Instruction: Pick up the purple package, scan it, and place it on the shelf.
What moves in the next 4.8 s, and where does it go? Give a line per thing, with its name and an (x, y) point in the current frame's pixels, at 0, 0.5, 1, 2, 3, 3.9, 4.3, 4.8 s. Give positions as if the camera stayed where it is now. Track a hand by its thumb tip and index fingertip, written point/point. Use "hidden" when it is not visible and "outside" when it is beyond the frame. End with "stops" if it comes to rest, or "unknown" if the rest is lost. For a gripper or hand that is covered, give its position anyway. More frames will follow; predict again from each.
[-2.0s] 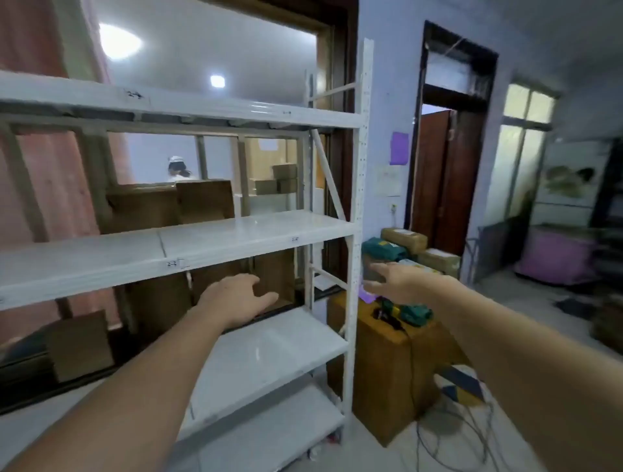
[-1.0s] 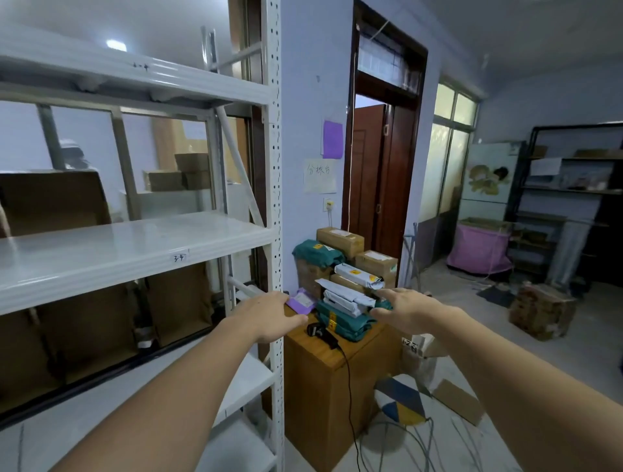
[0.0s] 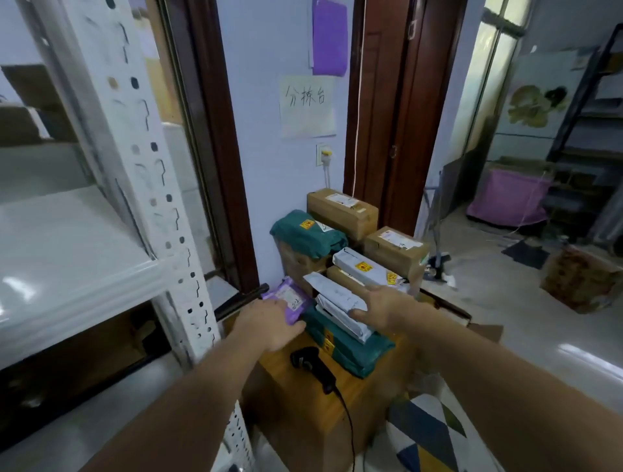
purple mailer package: (289, 299) (289, 299) (289, 299) (291, 298) (302, 273) (314, 276) (309, 311) outside
black barcode scanner: (313, 367) (313, 367) (311, 359) (324, 320) (336, 272) (350, 280) (362, 322) outside
left hand: (310, 320)/(287, 314) (304, 345)/(284, 342) (302, 348)/(288, 366) (289, 305)/(279, 312) (296, 296)/(292, 280) (308, 297)/(302, 281) (300, 332)/(295, 312) outside/(233, 463)
right hand: (348, 309)/(356, 287) (325, 339)/(327, 325) (311, 367)/(317, 361) (318, 328)/(322, 318) (330, 288)/(337, 286) (345, 295)/(346, 294) (351, 345)/(350, 340) outside

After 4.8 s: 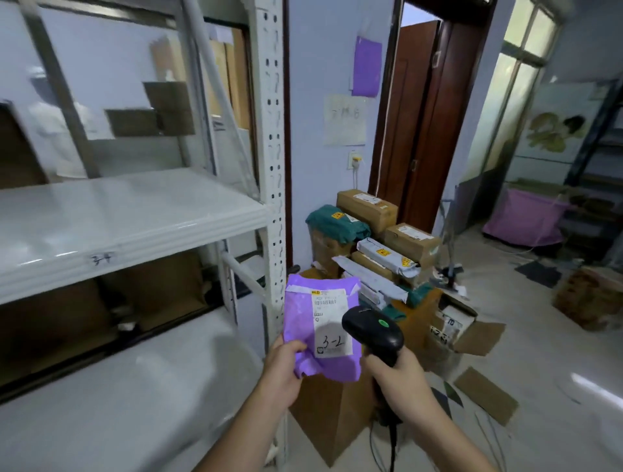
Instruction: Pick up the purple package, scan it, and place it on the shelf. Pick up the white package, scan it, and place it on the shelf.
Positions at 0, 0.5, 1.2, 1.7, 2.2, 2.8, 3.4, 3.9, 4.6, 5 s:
purple mailer package: (322, 327) outside hidden hidden hidden hidden hidden hidden hidden hidden
black barcode scanner: (377, 338) outside hidden hidden hidden hidden hidden hidden hidden outside
left hand: (305, 353)/(305, 330) outside unknown
right hand: (365, 363)/(367, 364) outside unknown

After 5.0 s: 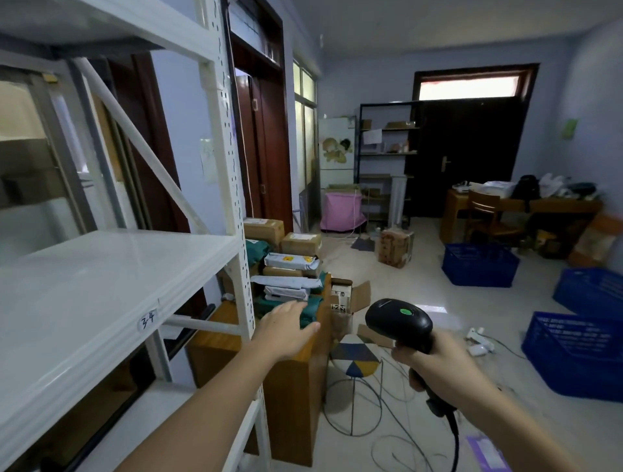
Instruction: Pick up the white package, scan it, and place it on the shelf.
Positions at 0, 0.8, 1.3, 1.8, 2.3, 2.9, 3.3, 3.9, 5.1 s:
black barcode scanner: (405, 329) (348, 254) (330, 242) (323, 240) (320, 246) (316, 247) (310, 247) stops
long flat white package: (286, 281) (286, 281) (286, 281) (286, 281) (289, 282) (283, 284) (277, 287) (274, 285) (269, 259)
left hand: (319, 319)/(306, 296) (312, 274)/(297, 267) (299, 269)/(290, 264) (294, 268)/(284, 276) (292, 278)/(288, 293) (276, 283)/(277, 287) (277, 282)/(274, 287) (269, 280)/(274, 283) (275, 257)/(272, 256)
right hand: (396, 354)/(395, 350) (343, 268)/(343, 266) (328, 252)/(329, 253) (324, 247)/(327, 246) (323, 253)/(325, 252) (320, 253)/(319, 254) (313, 253)/(313, 254) stops

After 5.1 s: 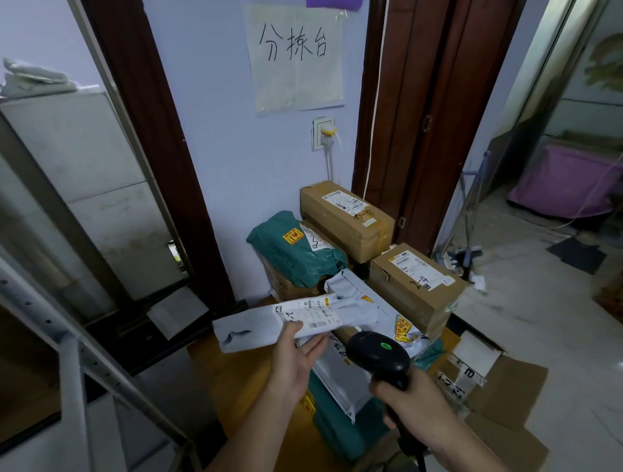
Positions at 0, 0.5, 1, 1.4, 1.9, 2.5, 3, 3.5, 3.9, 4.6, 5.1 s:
black barcode scanner: (383, 360) (384, 363) (400, 363) (404, 363) (384, 355) (384, 358) (320, 370) outside outside hidden hidden
long flat white package: (295, 320) (296, 325) (316, 345) (341, 363) (343, 336) (340, 345) (240, 396) outside hidden hidden hidden
left hand: (306, 325)/(308, 314) (325, 324)/(322, 307) (326, 315)/(330, 321) (348, 353)/(343, 331) (359, 349)/(351, 328) (354, 341)/(342, 320) (249, 363)/(248, 347) outside unknown
right hand: (371, 390)/(373, 381) (374, 394)/(374, 388) (391, 395)/(391, 392) (396, 397)/(399, 402) (377, 387)/(387, 398) (376, 393)/(385, 397) (310, 408)/(316, 418) outside outside unknown

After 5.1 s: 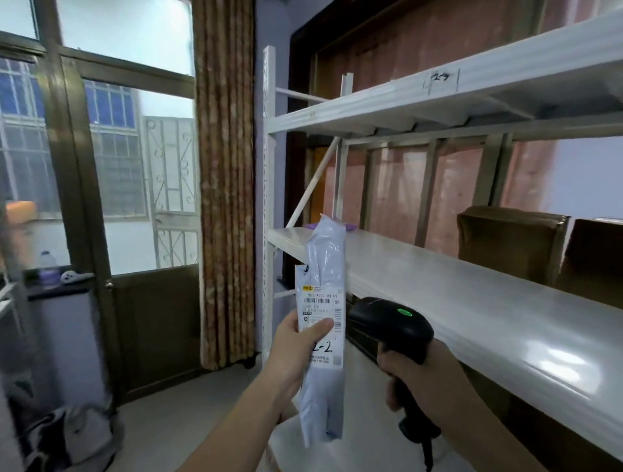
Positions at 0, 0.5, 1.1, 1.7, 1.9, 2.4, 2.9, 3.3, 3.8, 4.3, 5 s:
black barcode scanner: (397, 333) (313, 277) (308, 240) (324, 232) (322, 236) (310, 288) outside hidden hidden hidden hidden
long flat white package: (322, 331) (274, 280) (288, 235) (314, 220) (316, 226) (300, 220) hidden hidden hidden hidden hidden
left hand: (330, 327)/(326, 315) (281, 274)/(278, 271) (303, 228)/(297, 223) (344, 224)/(338, 212) (351, 234)/(352, 225) (384, 271)/(411, 266) outside unknown
right hand: (382, 358)/(382, 362) (302, 291)/(302, 299) (298, 251)/(298, 260) (314, 240)/(313, 245) (311, 246)/(309, 247) (301, 296)/(306, 296) outside unknown

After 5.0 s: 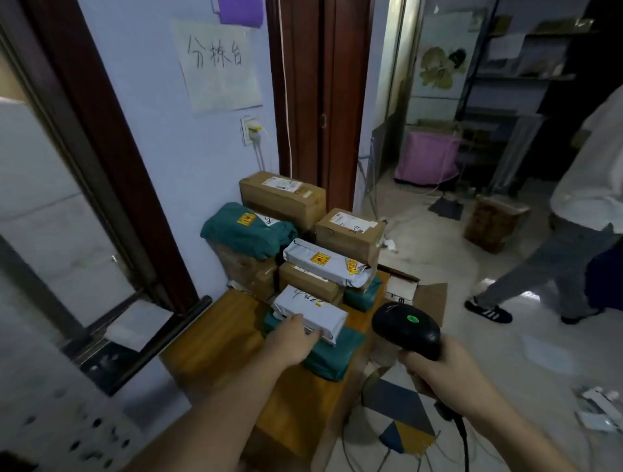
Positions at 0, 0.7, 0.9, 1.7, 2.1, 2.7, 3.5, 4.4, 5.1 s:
black barcode scanner: (411, 333) (385, 302) (383, 299) (375, 299) (363, 291) (357, 281) (361, 284) (415, 254) (456, 375)
boxy white package with black writing and yellow sticker: (311, 311) (310, 315) (307, 319) (302, 325) (306, 311) (310, 292) (319, 288) (338, 268) (364, 342)
left hand: (321, 326)/(302, 311) (299, 309)/(269, 305) (293, 319)/(267, 307) (297, 299)/(268, 314) (322, 272)/(303, 270) (334, 268)/(319, 242) (335, 244)/(326, 244) (310, 221)/(327, 239) (346, 304)/(368, 319)
right hand: (401, 362)/(411, 366) (379, 318)/(388, 317) (380, 315)/(387, 315) (373, 314)/(376, 315) (365, 308)/(372, 306) (361, 298)/(374, 298) (367, 301)/(373, 307) (399, 266)/(397, 251) (423, 392)/(418, 377)

